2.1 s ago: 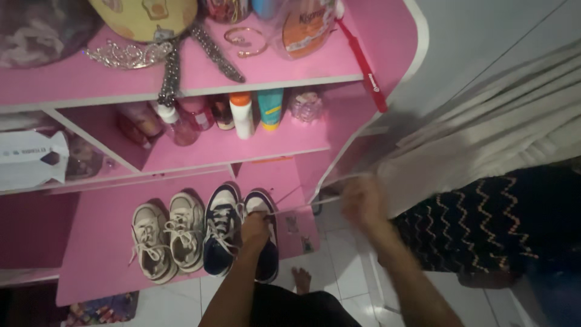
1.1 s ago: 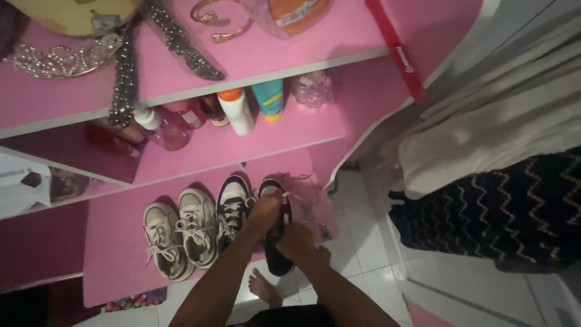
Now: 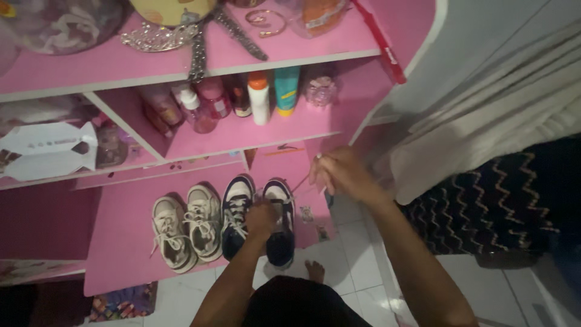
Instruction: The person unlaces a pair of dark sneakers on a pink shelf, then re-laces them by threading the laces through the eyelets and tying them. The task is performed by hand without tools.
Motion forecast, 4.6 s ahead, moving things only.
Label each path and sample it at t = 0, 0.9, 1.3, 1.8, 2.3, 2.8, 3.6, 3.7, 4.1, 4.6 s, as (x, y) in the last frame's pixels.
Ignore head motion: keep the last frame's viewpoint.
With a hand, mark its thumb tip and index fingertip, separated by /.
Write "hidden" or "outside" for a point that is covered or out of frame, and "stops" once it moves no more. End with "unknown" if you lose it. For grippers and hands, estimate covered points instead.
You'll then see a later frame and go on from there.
navy and white sneaker: (279, 223) (288, 303) (288, 303) (288, 303) (281, 226) (283, 239) (283, 239) (283, 239) (283, 239) (281, 223)
white shoelace: (300, 185) (297, 166) (288, 172) (233, 168) (294, 220) (298, 166) (320, 153) (312, 151) (322, 162) (296, 197)
left hand: (274, 210)/(268, 206) (328, 47)/(327, 45) (326, 82)/(324, 46) (218, 90)/(223, 74) (272, 203)/(260, 211) (302, 156)/(308, 150) outside outside outside (273, 201)/(272, 205)
right hand: (322, 160)/(318, 180) (338, 52)/(331, 92) (327, 16)/(308, 45) (365, 73)/(330, 103) (304, 216)/(300, 216) (293, 189)/(288, 184) (326, 68)/(315, 93) (317, 60)/(319, 85) (327, 51)/(305, 77) (307, 175)/(307, 192)

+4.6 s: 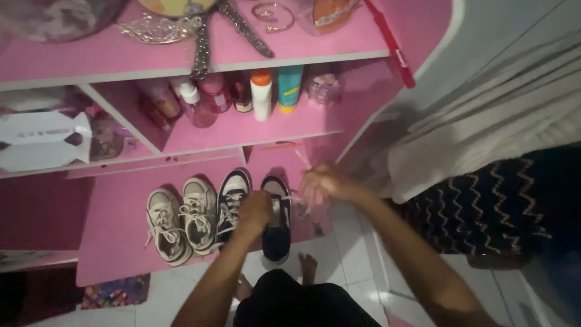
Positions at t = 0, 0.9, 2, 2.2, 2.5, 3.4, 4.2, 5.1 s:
white shoelace: (292, 195) (269, 208) (305, 176) (300, 185) (294, 192) (321, 166) (279, 162) (281, 198)
left hand: (269, 198)/(268, 201) (276, 206)/(270, 200) (248, 163)/(250, 157) (255, 139)/(259, 118) (292, 78)/(282, 25) outside (293, 92)/(291, 72) (267, 199)/(266, 198)
right hand: (305, 175)/(304, 191) (289, 204)/(287, 208) (348, 151)/(346, 176) (340, 119)/(332, 136) (338, 42)/(322, 70) (340, 8)/outside (327, 140)/(327, 147) (313, 191)/(316, 210)

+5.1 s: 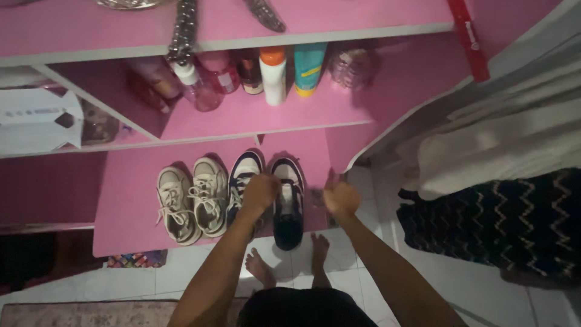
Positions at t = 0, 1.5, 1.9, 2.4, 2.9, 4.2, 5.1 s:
white shoelace: (295, 186) (304, 191) (303, 183) (299, 185) (282, 191) (296, 180) (288, 184)
left hand: (280, 188)/(279, 187) (290, 187)/(294, 186) (289, 199)/(285, 191) (283, 205)/(282, 195) (268, 248)/(266, 242) (292, 203)/(287, 192) (294, 254)/(295, 249)
right hand: (331, 180)/(333, 200) (294, 215)/(303, 203) (290, 209)/(304, 207) (286, 211)/(293, 212) (286, 208)/(294, 210) (304, 205)/(307, 212) (296, 203)/(301, 211)

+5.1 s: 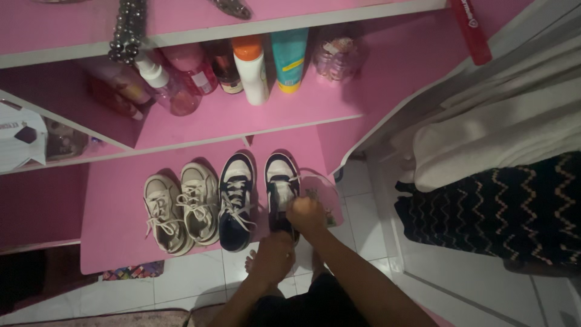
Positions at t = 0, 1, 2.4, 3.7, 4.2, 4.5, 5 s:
white shoelace: (281, 184) (292, 179) (300, 180) (300, 181) (308, 180) (299, 179) (311, 164)
left hand: (291, 257)/(291, 251) (275, 180)/(274, 177) (282, 205)/(283, 192) (286, 186)/(290, 181) (286, 193)/(288, 186) (279, 178)/(278, 175) (312, 147)/(301, 170)
right hand: (290, 203)/(296, 211) (293, 204)/(299, 209) (288, 215)/(296, 212) (289, 211)/(298, 211) (291, 208)/(296, 208) stops

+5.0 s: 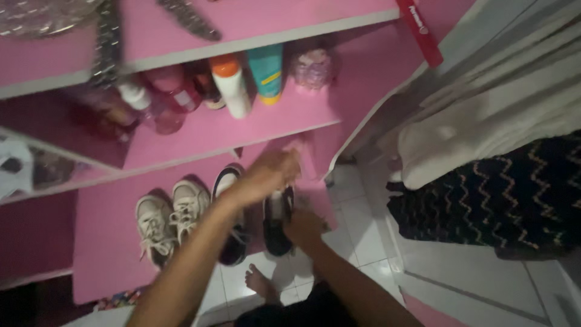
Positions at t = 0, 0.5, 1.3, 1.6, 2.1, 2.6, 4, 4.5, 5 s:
navy and white sneaker: (278, 213) (277, 206) (271, 212) (271, 212) (271, 212) (271, 212) (268, 206) stops
white shoelace: (295, 173) (258, 200) (265, 195) (272, 173) (275, 181) (270, 171) (270, 186) (264, 182) (266, 182)
left hand: (294, 156)/(287, 179) (217, 196)/(235, 177) (276, 183)/(284, 159) (259, 178)/(265, 167) (246, 183)/(251, 173) (248, 199)/(251, 194) (257, 194)/(254, 185) (259, 190)/(246, 184) (261, 190)/(252, 184)
right hand: (285, 216)/(294, 212) (289, 226)/(299, 218) (272, 198)/(265, 195) (302, 156)/(300, 153) (320, 148)/(310, 149) (298, 152)/(293, 145) (272, 198)/(278, 206) (267, 211)/(269, 206) (270, 222)/(275, 212)

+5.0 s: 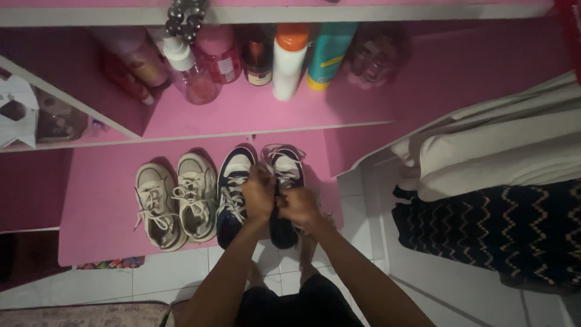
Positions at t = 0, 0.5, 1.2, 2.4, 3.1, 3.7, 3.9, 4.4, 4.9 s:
white shoelace: (279, 170) (277, 170) (278, 157) (268, 167) (280, 190) (268, 172) (271, 177) (284, 204) (296, 222)
left hand: (272, 178)/(263, 171) (274, 179)/(269, 173) (283, 180)/(284, 181) (279, 188)/(272, 180) (284, 252)/(285, 251) (284, 191)/(277, 180) (284, 203)/(282, 199) (300, 266)/(301, 260) outside/(368, 325)
right hand: (278, 212)/(283, 202) (279, 212)/(281, 199) (289, 210)/(299, 209) (284, 206)/(294, 210) (286, 209)/(296, 205) (286, 205)/(296, 211) (285, 204)/(294, 212) (281, 207)/(294, 208) (292, 250)/(288, 238)

